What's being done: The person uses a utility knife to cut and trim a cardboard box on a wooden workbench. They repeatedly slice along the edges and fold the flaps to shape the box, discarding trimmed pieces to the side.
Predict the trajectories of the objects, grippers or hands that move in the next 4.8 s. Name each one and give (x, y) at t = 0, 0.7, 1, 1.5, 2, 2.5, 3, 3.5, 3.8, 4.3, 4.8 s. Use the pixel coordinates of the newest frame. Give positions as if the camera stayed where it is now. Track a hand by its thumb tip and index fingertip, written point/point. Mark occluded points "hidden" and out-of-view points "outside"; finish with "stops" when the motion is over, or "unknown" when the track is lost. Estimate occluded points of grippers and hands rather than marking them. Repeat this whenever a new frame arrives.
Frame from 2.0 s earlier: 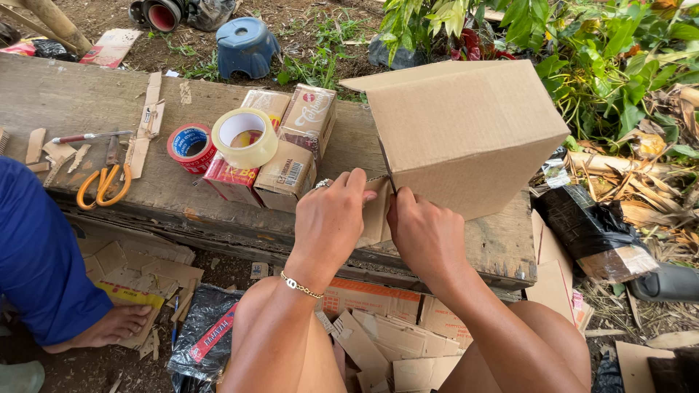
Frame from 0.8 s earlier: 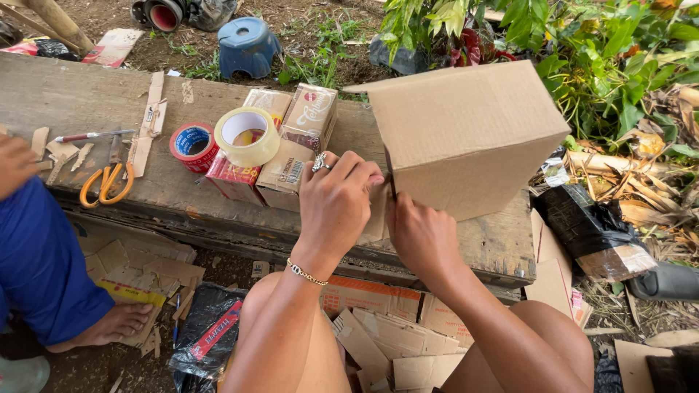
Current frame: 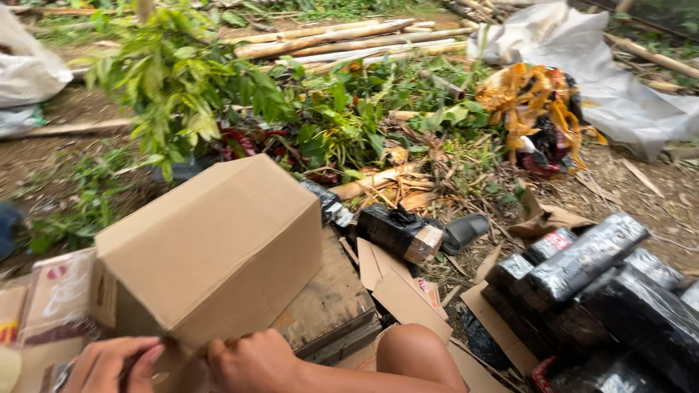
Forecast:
plain brown cardboard box: (216, 249) (210, 250) (209, 249) (216, 246) (214, 244) (207, 243) (169, 248) (172, 249) (165, 254) (185, 244) (200, 241)
dark flat knife blade: hidden hidden hidden hidden hidden (186, 317) (183, 281) (208, 267) (205, 279) (190, 282) (161, 296)
left hand: (157, 341)/(149, 341) (164, 339)/(156, 337) (164, 340)/(155, 337) (161, 343)/(151, 341) (158, 343)/(146, 341) (145, 341)/(140, 329) (108, 345)/(108, 337) (135, 323)/(139, 328) (124, 335)/(132, 337) (119, 346)/(118, 342) (126, 341)/(126, 334)
right hand: (210, 363)/(228, 358) (223, 360)/(227, 354) (218, 360)/(225, 354) (207, 363)/(231, 356) (201, 355)/(227, 353) (213, 346)/(217, 340) (202, 307)/(221, 302) (226, 290)/(227, 289) (211, 307)/(218, 299) (191, 321)/(208, 327) (174, 332)/(195, 334)

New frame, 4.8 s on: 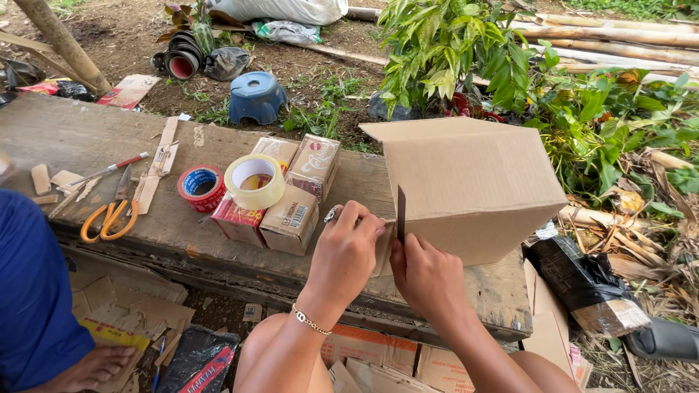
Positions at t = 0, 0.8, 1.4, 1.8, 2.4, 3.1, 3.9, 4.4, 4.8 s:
dark flat knife blade: (401, 213) (396, 213) (391, 232) (393, 220) (394, 241) (396, 233) (391, 251) (391, 246) (391, 242)
left hand: (376, 231)/(380, 226) (381, 228)/(380, 226) (376, 224)/(376, 222) (377, 225)/(381, 223) (376, 221)/(377, 220) (383, 221)/(383, 220) (400, 225)/(392, 219) (399, 228)/(392, 226) (398, 224)/(395, 220)
right hand: (396, 245)/(408, 256) (392, 247)/(403, 255) (388, 257)/(397, 264) (391, 245)/(401, 263) (390, 262)/(403, 276) (392, 247)/(402, 256) (390, 266)/(402, 279) (388, 244)/(400, 261) (390, 249)/(399, 259)

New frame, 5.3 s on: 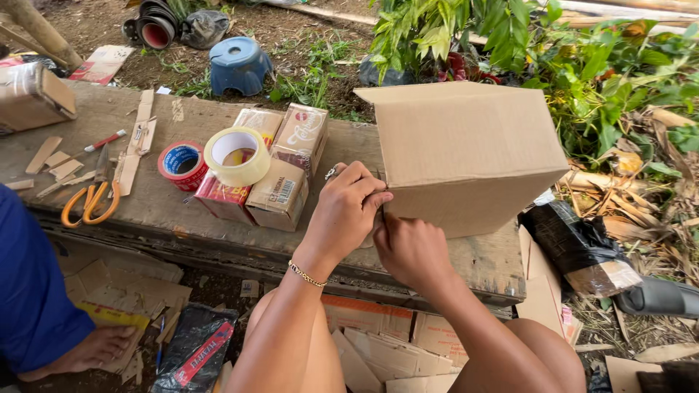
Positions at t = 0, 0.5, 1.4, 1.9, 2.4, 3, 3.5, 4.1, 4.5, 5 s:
dark flat knife blade: (383, 212) (384, 213) (386, 226) (383, 214) (382, 228) (384, 231) (384, 233) (382, 243) (385, 237) (383, 243)
right hand: (381, 225)/(390, 234) (379, 230)/(393, 241) (382, 243)/(393, 254) (380, 226)/(391, 239) (381, 250)/(392, 261) (381, 240)/(392, 253) (384, 244)/(395, 260) (379, 260)/(392, 279) (386, 247)/(398, 262) (380, 257)/(393, 278)

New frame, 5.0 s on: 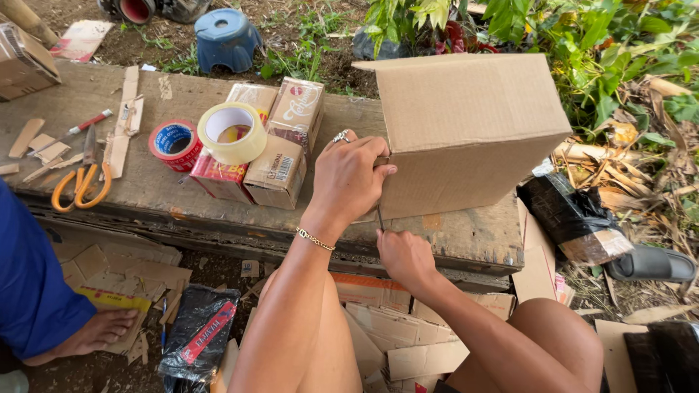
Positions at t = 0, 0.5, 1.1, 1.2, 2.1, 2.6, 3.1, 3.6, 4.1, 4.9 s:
left hand: (396, 170)/(382, 162) (396, 166)/(382, 158) (393, 167)/(381, 158) (394, 165)/(381, 156) (398, 155)/(383, 156) (397, 154)/(382, 152) (393, 150)/(384, 145) (394, 151)/(383, 151) (396, 151)/(384, 152) (398, 163)/(386, 158)
right hand: (376, 232)/(390, 252) (379, 228)/(396, 238) (377, 214)/(386, 227) (375, 209)/(385, 223) (377, 210)/(386, 229) (382, 237)/(393, 254) (383, 220)/(394, 241) (380, 222)/(390, 238) (386, 242)/(401, 258) (385, 238)/(395, 258)

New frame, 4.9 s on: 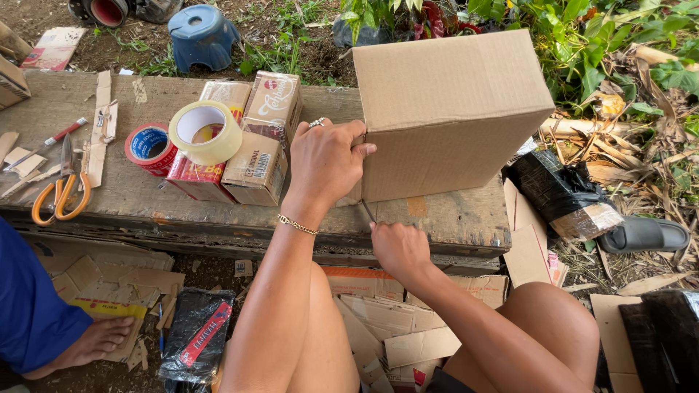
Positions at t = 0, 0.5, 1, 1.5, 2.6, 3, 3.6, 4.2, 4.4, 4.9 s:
plain brown cardboard box: (450, 112) (451, 106) (445, 105) (448, 102) (423, 114) (430, 120) (420, 132) (418, 116) (412, 134) (390, 116)
dark flat knife blade: (366, 213) (364, 206) (364, 204) (368, 213) (530, 126) (533, 140) (542, 137) (547, 126) (543, 128) (523, 125)
brown cardboard strip: hidden hidden hidden hidden (316, 206) hidden hidden hidden hidden (383, 340)
left hand: (374, 147)/(361, 142) (371, 139)/(363, 130) (371, 132)/(362, 129) (371, 135)/(361, 136) (346, 175)/(342, 169) (424, 254)/(415, 231) (370, 207)/(349, 211) (358, 169)/(347, 178) (346, 158)/(347, 174) (332, 151)/(334, 160)
right hand: (371, 224)/(384, 243) (369, 219)/(379, 238) (367, 212)/(378, 232) (371, 229)/(383, 244) (512, 130)/(483, 152) (521, 139)/(487, 159) (537, 135)/(500, 157) (527, 126)/(494, 129) (522, 129)/(492, 131) (502, 121)/(478, 115)

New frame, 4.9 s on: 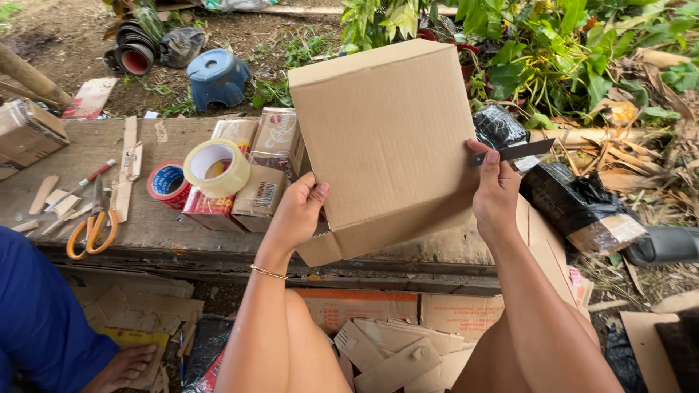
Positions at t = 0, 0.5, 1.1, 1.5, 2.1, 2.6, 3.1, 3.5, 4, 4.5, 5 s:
plain brown cardboard box: (384, 151) (397, 147) (404, 142) (406, 137) (404, 139) (404, 139) (404, 137) (399, 135) (407, 134) (410, 135) (411, 162)
dark flat knife blade: (516, 152) (524, 145) (375, 210) (350, 212) (351, 210) (351, 208) (353, 215) (363, 236) (367, 224) (367, 221) (370, 234)
left hand: (330, 186)/(334, 194) (339, 254)/(331, 251) (336, 258)/(327, 251) (336, 256)/(332, 252) (332, 258)/(333, 253) (330, 261)/(332, 254) (330, 257)/(330, 253) (339, 249)/(330, 249) (341, 253)/(343, 251) (346, 248)/(341, 246) (339, 245)/(341, 244)
right hand: (493, 149)/(471, 144) (502, 142)/(483, 138) (378, 240)/(388, 248) (357, 239)/(374, 250) (359, 242)/(373, 248) (358, 238)/(372, 246) (360, 241)/(374, 250) (371, 261)/(383, 267) (373, 241)/(390, 257) (373, 243)/(388, 254) (371, 248)/(389, 265)

